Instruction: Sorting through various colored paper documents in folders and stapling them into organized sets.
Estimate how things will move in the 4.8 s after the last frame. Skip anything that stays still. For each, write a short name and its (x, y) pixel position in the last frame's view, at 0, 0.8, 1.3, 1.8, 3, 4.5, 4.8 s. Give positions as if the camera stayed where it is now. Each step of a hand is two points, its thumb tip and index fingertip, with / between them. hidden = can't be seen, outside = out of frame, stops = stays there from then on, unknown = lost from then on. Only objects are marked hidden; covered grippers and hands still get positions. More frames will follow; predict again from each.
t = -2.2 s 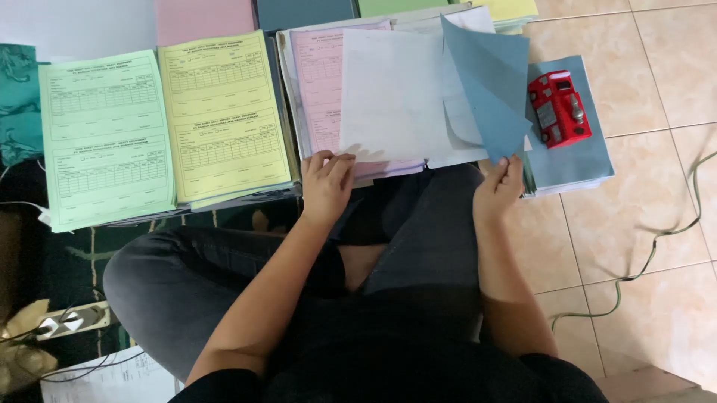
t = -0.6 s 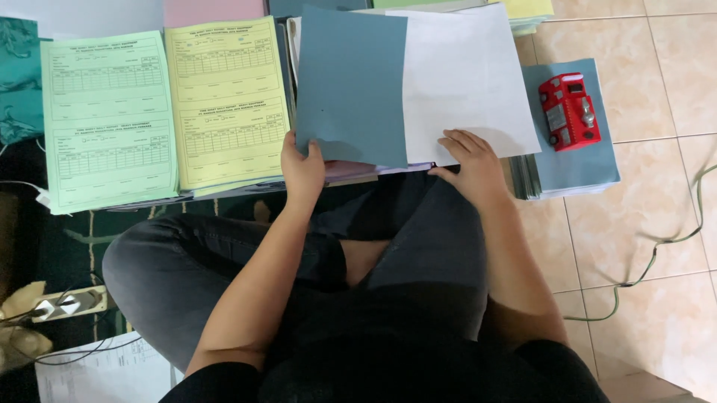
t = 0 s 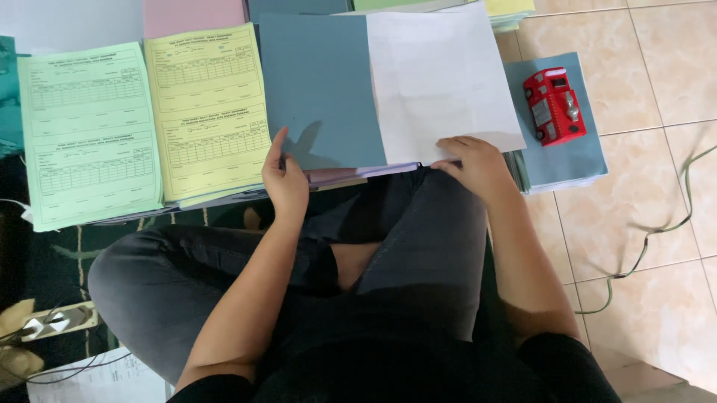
stack of white printed forms: (444, 85) (446, 81) (457, 81) (455, 76) (462, 79) (419, 89) (427, 81)
left hand: (289, 157)/(286, 128) (356, 169)/(353, 154) (415, 157)/(419, 131) (415, 155)/(411, 136) (429, 158)/(431, 147) (342, 80)/(310, 47) (343, 76)/(334, 46)
right hand: (439, 164)/(439, 144) (463, 141)/(461, 134) (465, 152)/(465, 144) (468, 132)/(475, 141) (455, 142)/(453, 129) (492, 119)/(505, 92) (483, 121)/(491, 110)

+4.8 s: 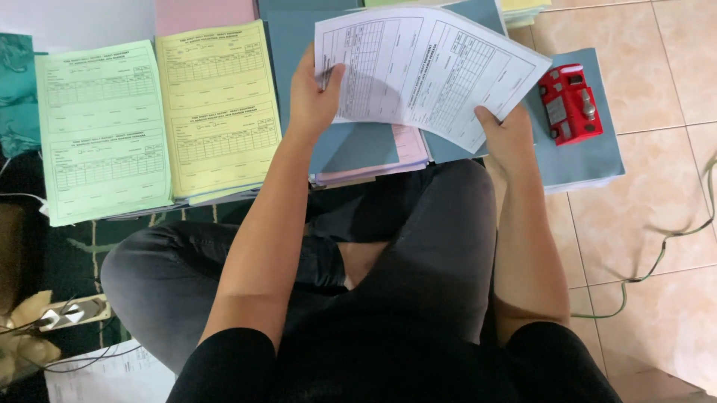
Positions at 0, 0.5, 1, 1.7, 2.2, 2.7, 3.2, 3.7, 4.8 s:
blue cover sheet with collated forms: (342, 137) (342, 137) (342, 137) (342, 137) (319, 91) (313, 90) (328, 82) (605, 55) (458, 34)
stack of white printed forms: (423, 74) (490, 80) (470, 73) (454, 74) stops
left hand: (338, 70)/(328, 40) (369, 128)/(357, 99) (382, 138)/(376, 121) (301, 143)/(281, 147) (291, 151)/(291, 154) (309, 149)/(306, 145) (309, 145)/(281, 121) (449, 136)/(447, 135) (364, 146)/(355, 133)
right hand: (484, 115)/(493, 103) (526, 140)/(538, 132) (480, 122)/(508, 116) (487, 157)/(516, 154) (352, 183)/(352, 140) (343, 174)/(352, 135) (347, 174)/(354, 133) (604, 87)/(601, 89) (501, 93)/(513, 99)

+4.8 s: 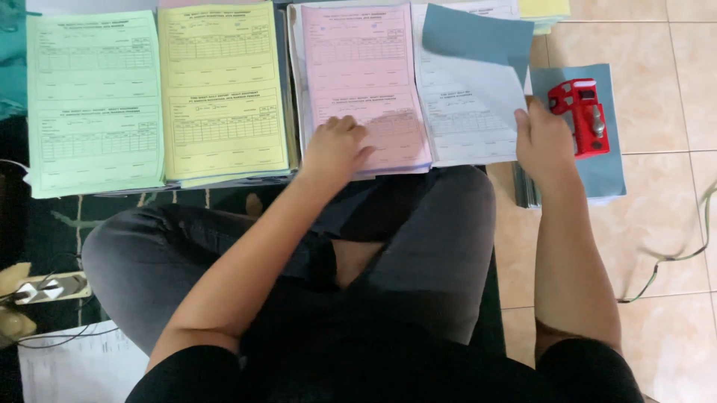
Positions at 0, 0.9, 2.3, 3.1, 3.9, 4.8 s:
blue cover sheet with collated forms: (479, 47) (361, 75) (228, 81) stops
left hand: (369, 151)/(361, 136) (341, 170)/(332, 165) (236, 179)/(220, 169) (227, 182)/(224, 176) stops
right hand: (515, 113)/(527, 120) (381, 146)/(365, 135) (255, 146)/(242, 140) (247, 167)/(248, 152) (252, 178)/(252, 151) (258, 173)/(254, 154)

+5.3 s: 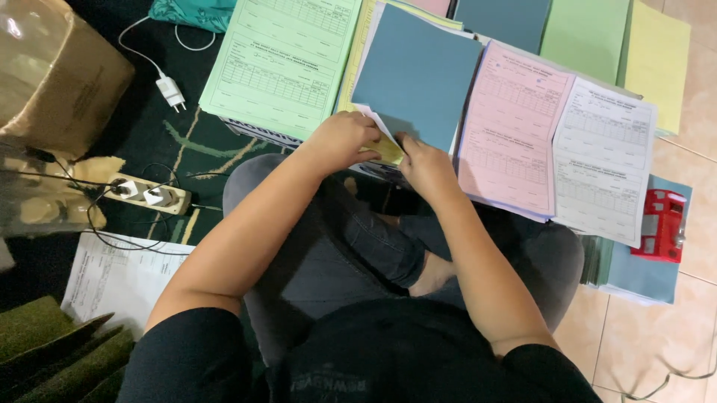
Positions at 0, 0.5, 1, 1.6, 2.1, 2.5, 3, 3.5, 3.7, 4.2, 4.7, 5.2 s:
blue cover sheet with collated forms: (417, 78) (429, 65) (322, 6) (297, 39) (298, 41) (304, 46) (370, 65) (579, 148) (670, 185) (648, 183) (608, 129) (547, 132)
left hand: (375, 154)/(376, 140) (323, 96)/(325, 70) (241, 110)/(246, 106) (253, 119)/(251, 108) (243, 120)/(240, 117) (240, 117)/(240, 114) (343, 82)/(361, 52) (594, 239)/(591, 229) (584, 245)/(577, 230) (613, 229)/(608, 232) (486, 214)/(484, 190) (530, 180)/(526, 179)
right hand: (407, 157)/(401, 137) (435, 131)/(438, 117) (327, 67)/(322, 54) (291, 102)/(283, 90) (294, 107)/(286, 101) (288, 111)/(290, 113) (360, 81)/(357, 82) outside (671, 231)/(654, 216) (613, 253)/(620, 232) (603, 186)/(589, 168) (541, 210)/(538, 188)

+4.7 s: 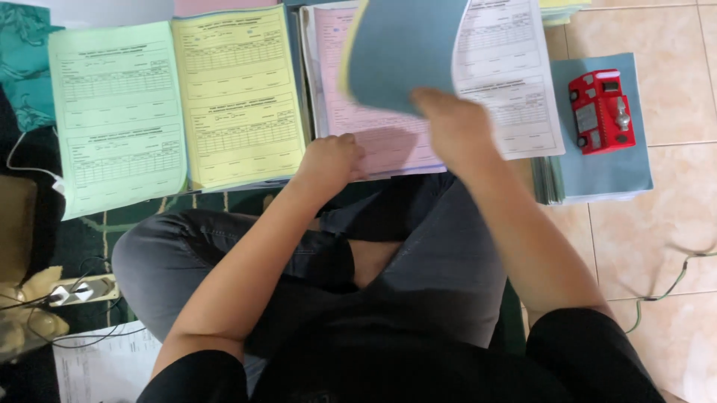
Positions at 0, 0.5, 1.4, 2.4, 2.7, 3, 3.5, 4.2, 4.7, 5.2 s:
blue cover sheet with collated forms: (406, 50) (380, 73) (216, 84) (219, 91) (220, 90) (235, 79) (223, 86) (224, 86) (225, 88) (230, 87)
left hand: (362, 179)/(349, 159) (338, 144)/(338, 143) (228, 181)/(220, 177) (219, 180)/(219, 175) (217, 178)/(220, 171) (211, 167)/(200, 161) (244, 182)/(240, 174) (246, 180)/(244, 178) (226, 163)/(224, 162) (200, 156)/(209, 153)
right hand: (433, 109)/(414, 97) (413, 151)/(402, 130) (239, 169)/(234, 149) (242, 178)/(237, 151) (240, 172)/(239, 150) (263, 148)/(265, 138) (244, 160)/(244, 147) (245, 160)/(245, 149) (254, 172)/(247, 150) (249, 166)/(250, 147)

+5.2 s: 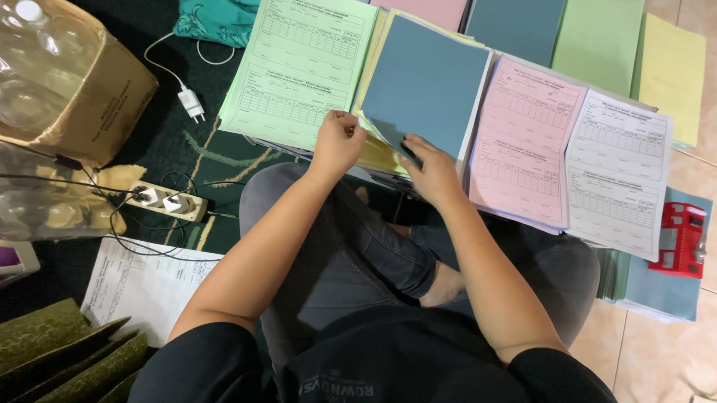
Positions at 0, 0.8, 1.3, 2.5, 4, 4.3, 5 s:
blue cover sheet with collated forms: (426, 85) (442, 81) (443, 84) (444, 86) (433, 85) stops
left hand: (360, 129)/(362, 129) (366, 135)/(355, 123) (358, 142)/(354, 134) (371, 140)/(362, 128) (386, 150)/(358, 100) (393, 154)/(361, 96) (387, 148)/(358, 94)
right hand: (401, 157)/(404, 141) (427, 145)/(430, 139) (426, 147)/(428, 163) (427, 150)/(424, 137) (406, 172)/(408, 155) stops

